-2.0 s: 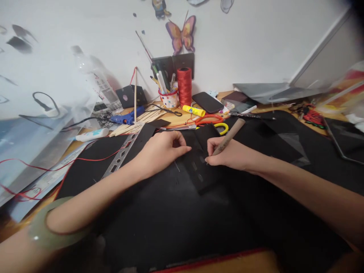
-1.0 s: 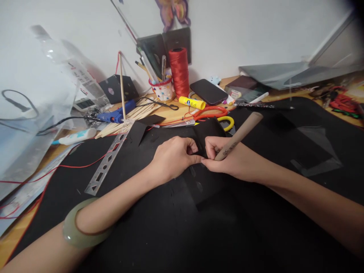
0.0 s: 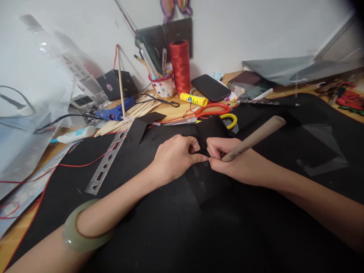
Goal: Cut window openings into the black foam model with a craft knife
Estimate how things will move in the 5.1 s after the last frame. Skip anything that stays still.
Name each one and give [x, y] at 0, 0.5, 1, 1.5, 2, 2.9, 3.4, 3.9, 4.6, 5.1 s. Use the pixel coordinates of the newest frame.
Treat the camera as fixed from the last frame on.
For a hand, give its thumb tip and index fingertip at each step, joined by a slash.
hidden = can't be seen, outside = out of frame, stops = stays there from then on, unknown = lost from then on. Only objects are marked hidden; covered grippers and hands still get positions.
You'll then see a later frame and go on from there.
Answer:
craft knife with long beige handle: [250, 141] [245, 139] [240, 137] [242, 139] [245, 137] [248, 136] [248, 140] [238, 141] [236, 133] [241, 136]
cross-shaped black foam model sheet: [218, 171] [218, 171] [220, 160] [217, 155] [217, 155] [217, 155] [217, 155] [202, 168] [196, 160] [196, 160]
left hand: [207, 158]/[195, 154] [207, 157]/[195, 153] [196, 173]/[187, 178] [212, 188]/[210, 158] [210, 187]/[211, 160] [210, 189]/[211, 158] [179, 173]/[201, 166] [201, 192]/[200, 191] [202, 191]/[211, 181] [201, 188]/[210, 181]

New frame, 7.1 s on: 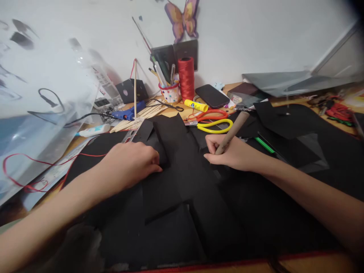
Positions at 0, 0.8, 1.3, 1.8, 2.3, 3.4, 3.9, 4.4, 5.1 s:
craft knife with long beige handle: [230, 135] [234, 134] [235, 135] [238, 136] [239, 136] [237, 138] [231, 138] [234, 135] [237, 133]
cross-shaped black foam model sheet: [188, 174] [192, 177] [192, 177] [192, 177] [192, 177] [192, 177] [182, 185] [188, 184] [188, 184]
left hand: [159, 162]/[156, 163] [202, 175]/[211, 172] [201, 176]/[210, 172] [201, 176]/[210, 172] [201, 176]/[210, 172] [202, 150]/[202, 144] [197, 159]/[192, 159] [200, 175]/[211, 170] [200, 175]/[211, 171]

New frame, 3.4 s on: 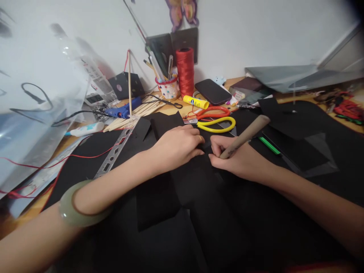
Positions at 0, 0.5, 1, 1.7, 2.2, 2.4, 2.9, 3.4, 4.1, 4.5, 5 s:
craft knife with long beige handle: [242, 139] [234, 138] [238, 135] [241, 133] [236, 137] [232, 131] [235, 132] [244, 132] [247, 138] [246, 136] [241, 132]
cross-shaped black foam model sheet: [195, 182] [181, 189] [188, 188] [188, 188] [188, 188] [188, 190] [189, 203] [189, 199] stops
left hand: [202, 151]/[202, 144] [197, 161]/[192, 160] [200, 180]/[212, 172] [200, 179]/[212, 174] [193, 167]/[196, 162] [192, 168]/[188, 168] [206, 179]/[211, 172] [208, 178]/[215, 171] [208, 180]/[214, 171] [209, 174]/[216, 169] [208, 175]/[212, 171]

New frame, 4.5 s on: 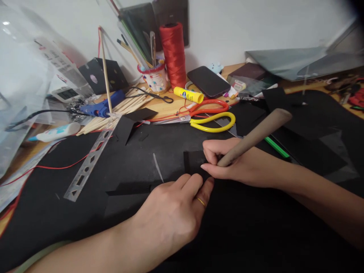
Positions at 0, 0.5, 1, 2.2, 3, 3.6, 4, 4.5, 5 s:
craft knife with long beige handle: [251, 140] [244, 134] [248, 119] [237, 126] [245, 122] [257, 144] [293, 117] [239, 132] [243, 146]
cross-shaped black foam model sheet: [179, 220] [179, 220] [179, 220] [179, 220] [179, 220] [172, 211] [169, 206] [162, 206] [162, 206]
left hand: [204, 192]/[213, 180] [203, 192]/[208, 183] [212, 179]/[205, 172] [208, 176]/[214, 177] [157, 142]/[161, 130] [170, 178]/[177, 179] [177, 184]/[187, 183] [177, 181]/[189, 179] [173, 182]/[192, 176]
right hand: [208, 169]/[222, 167] [209, 163]/[225, 160] [213, 149]/[228, 149] [210, 158]/[221, 156] [209, 145]/[223, 154] [211, 141]/[208, 142] [207, 135]/[214, 142] [195, 155]/[209, 153] [197, 158]/[210, 160]

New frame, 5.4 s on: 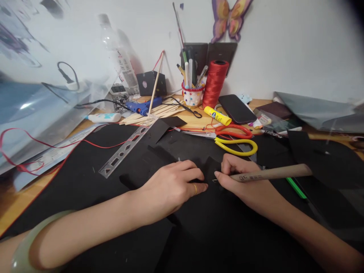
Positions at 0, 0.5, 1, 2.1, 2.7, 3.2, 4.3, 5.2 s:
craft knife with long beige handle: [266, 174] [260, 165] [262, 168] [265, 168] [265, 168] [267, 167] [266, 169] [358, 147]
cross-shaped black foam model sheet: [187, 205] [187, 205] [187, 205] [187, 205] [187, 205] [187, 205] [187, 205] [194, 209]
left hand: [199, 188]/[211, 188] [198, 188]/[210, 188] [198, 188]/[210, 188] [200, 188]/[210, 187] [200, 189]/[209, 187] [201, 189]/[209, 187] [200, 189]/[210, 187] [217, 177]/[222, 162]
right hand: [218, 172]/[231, 178] [216, 170]/[229, 175] [219, 172]/[229, 176] [222, 175]/[232, 177] [223, 174]/[233, 178] [219, 171]/[231, 176] [223, 175]/[233, 177] [264, 140]/[293, 154]

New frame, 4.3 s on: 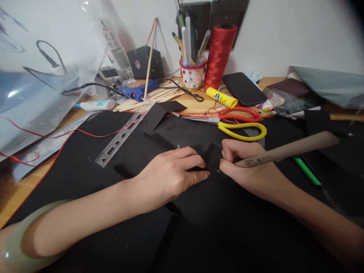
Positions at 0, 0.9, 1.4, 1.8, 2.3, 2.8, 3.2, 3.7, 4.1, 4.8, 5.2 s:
craft knife with long beige handle: [280, 153] outside hidden hidden [248, 148] [238, 155] [238, 155] [237, 152] [240, 153] [243, 152] [244, 151]
cross-shaped black foam model sheet: [185, 193] [195, 196] [210, 208] [217, 142] [199, 162] [196, 150] stops
left hand: [201, 177]/[212, 174] [220, 164]/[226, 148] [239, 158]/[219, 153] [202, 181]/[200, 183] [174, 213]/[178, 205] [180, 193]/[187, 184] [180, 192]/[184, 186] [180, 192]/[187, 181] stops
right hand: [227, 162]/[238, 164] [281, 117]/[319, 134] unknown

